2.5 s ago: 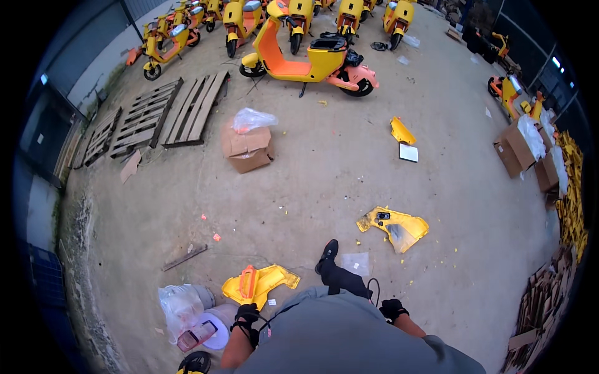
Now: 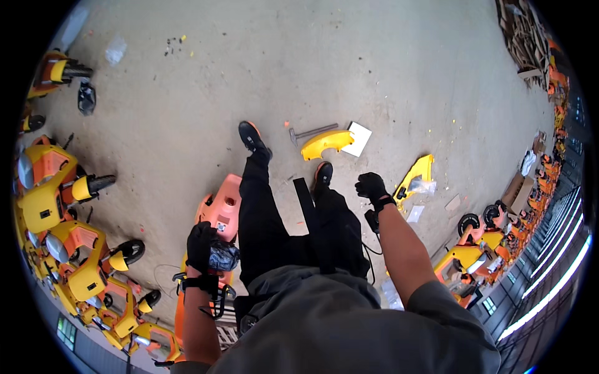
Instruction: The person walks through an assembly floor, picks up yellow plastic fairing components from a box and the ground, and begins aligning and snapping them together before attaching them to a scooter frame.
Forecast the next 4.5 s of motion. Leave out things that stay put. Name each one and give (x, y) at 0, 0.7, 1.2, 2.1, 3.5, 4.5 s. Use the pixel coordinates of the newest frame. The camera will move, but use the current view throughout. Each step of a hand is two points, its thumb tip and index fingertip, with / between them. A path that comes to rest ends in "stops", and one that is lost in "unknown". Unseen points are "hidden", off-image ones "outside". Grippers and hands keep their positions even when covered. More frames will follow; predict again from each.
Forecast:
left hand: (208, 228)/(212, 228) (228, 249)/(231, 252) (227, 222)/(227, 221) (179, 98)/(191, 106) (290, 6)/(293, 8) outside
right hand: (357, 179)/(359, 181) (351, 185)/(351, 187) (331, 81)/(331, 85) outside unknown

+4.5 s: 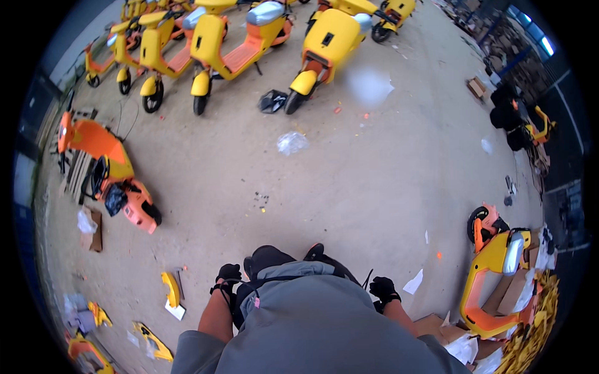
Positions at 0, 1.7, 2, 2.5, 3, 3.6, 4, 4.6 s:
left hand: (242, 275)/(237, 272) (386, 96)/(384, 97) (409, 85)/(405, 85) (424, 61)/(418, 63) (436, 57)/(433, 57) (440, 50)/(439, 49) (448, 55)/(447, 54) (467, 74)/(467, 73)
right hand: (370, 286)/(374, 284) (453, 164)/(454, 166) (461, 126)/(459, 129) (462, 124)/(460, 123) (471, 104)/(469, 104) (464, 95)/(462, 93) (461, 93)/(460, 94) (479, 115)/(479, 116)

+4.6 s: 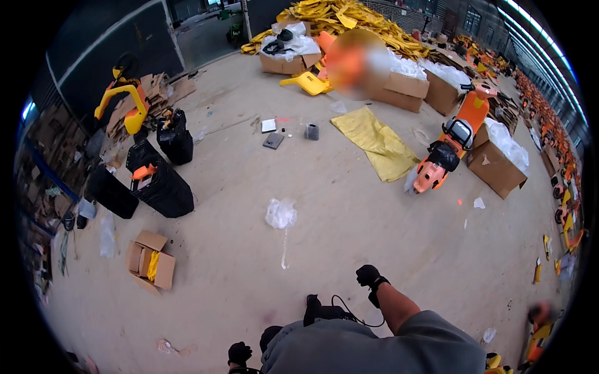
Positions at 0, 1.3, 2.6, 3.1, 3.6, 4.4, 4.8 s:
left hand: (251, 351)/(247, 352) (254, 352)/(251, 353) (256, 231)/(254, 232) (258, 183)/(256, 186) (248, 155)/(245, 158) (249, 104)/(247, 102) (272, 66)/(271, 68)
right hand: (358, 282)/(360, 279) (352, 299)/(353, 296) (370, 214)/(375, 212) (368, 176)/(371, 177) (336, 125)/(338, 125) (326, 97)/(327, 98) (331, 71)/(331, 73)

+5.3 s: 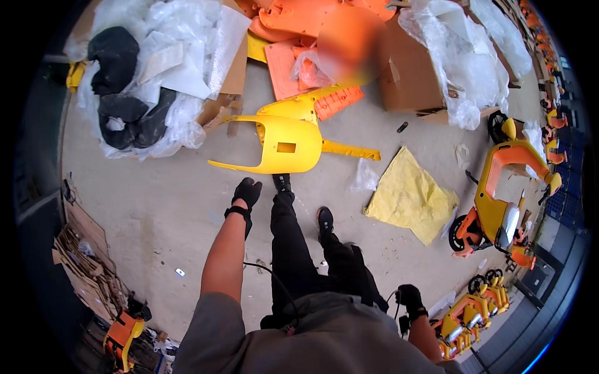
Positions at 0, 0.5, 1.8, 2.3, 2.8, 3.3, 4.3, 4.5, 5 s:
yellow plastic fairing panel with two prongs: (285, 144) (284, 141) (373, 129) (185, 268) (238, 294) (279, 308) (196, 241) (188, 238) (137, 233)
yellow plastic fairing panel with two prongs: (293, 108) (293, 108) (293, 108) (293, 108) (293, 108) (303, 120) (408, 44) (424, 61) (435, 85)
left hand: (260, 183)/(253, 181) (274, 148)/(267, 149) (277, 171)/(279, 153) (194, 285)/(186, 277) (228, 329)/(236, 324) (271, 334)/(274, 332) (187, 283)/(194, 271) (177, 278)/(185, 264) (144, 262)/(147, 249)
right hand: (393, 297)/(396, 292) (393, 344)/(389, 345) (453, 211)/(447, 200) (364, 193)/(364, 196) (275, 155)/(286, 155) (275, 149)/(277, 145) (549, 112)/(529, 75) (544, 144)/(537, 114) (520, 139)/(519, 121)

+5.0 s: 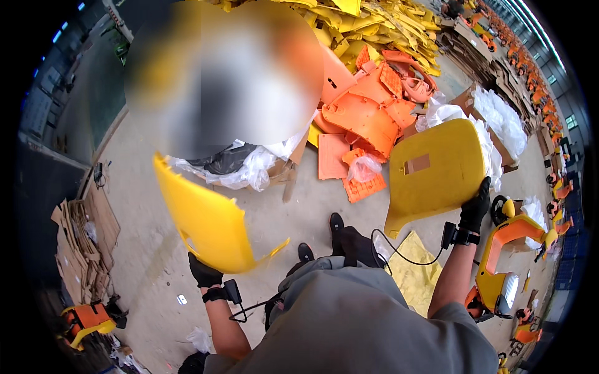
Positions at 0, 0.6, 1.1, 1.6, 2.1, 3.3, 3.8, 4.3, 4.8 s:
yellow plastic fairing panel with two prongs: (206, 224) (179, 193) (209, 174) (213, 152) (204, 164) (191, 124) (202, 122) (216, 103) (240, 90)
yellow plastic fairing panel with two prongs: (432, 168) (406, 110) (390, 98) (393, 109) (385, 90) (359, 93) (356, 102) (350, 109) (347, 107)
left hand: (198, 250)/(204, 242) (229, 183)/(237, 176) (256, 154)/(271, 142) (262, 140)/(275, 130) (258, 151)/(269, 142) (232, 161)/(248, 152) (245, 150)/(261, 141) (255, 137)/(271, 129) (274, 129)/(289, 124)
right hand: (481, 184)/(481, 174) (449, 101)/(442, 98) (412, 80)/(410, 79) (414, 90)/(412, 89) (404, 68)/(403, 68) (358, 112)/(358, 111) (357, 120)/(356, 120) (356, 133)/(358, 134) (364, 143)/(359, 152)

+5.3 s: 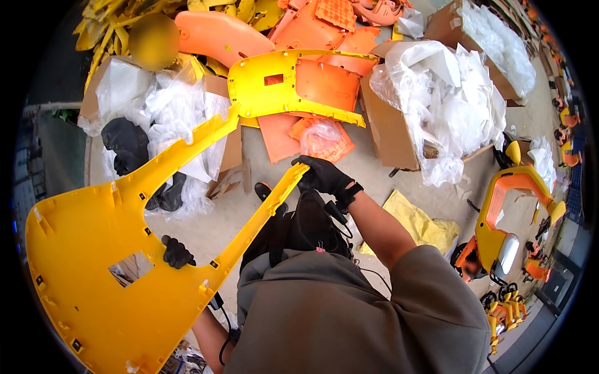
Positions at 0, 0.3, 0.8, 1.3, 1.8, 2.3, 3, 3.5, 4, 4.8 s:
yellow plastic fairing panel with two prongs: (110, 269) (111, 264) (117, 240) (121, 231) (120, 222) (136, 173) (165, 186) (150, 178) (140, 184) (145, 189)
left hand: (158, 246)/(166, 242) (157, 239)/(166, 232) (168, 225)/(175, 224) (165, 221)/(176, 222) (160, 221)/(180, 213) (167, 223)/(174, 206) (182, 206)/(197, 204) (177, 212)/(189, 203) (170, 217)/(181, 206) (167, 216)/(180, 209)
right hand: (301, 171)/(295, 164) (312, 173)/(304, 167) (317, 207)/(314, 201) (323, 204)/(314, 206) (319, 212)/(308, 210) (323, 206)/(320, 200) (314, 204)/(311, 199) (317, 213)/(315, 205) (319, 225)/(334, 191) (319, 229)/(325, 218)

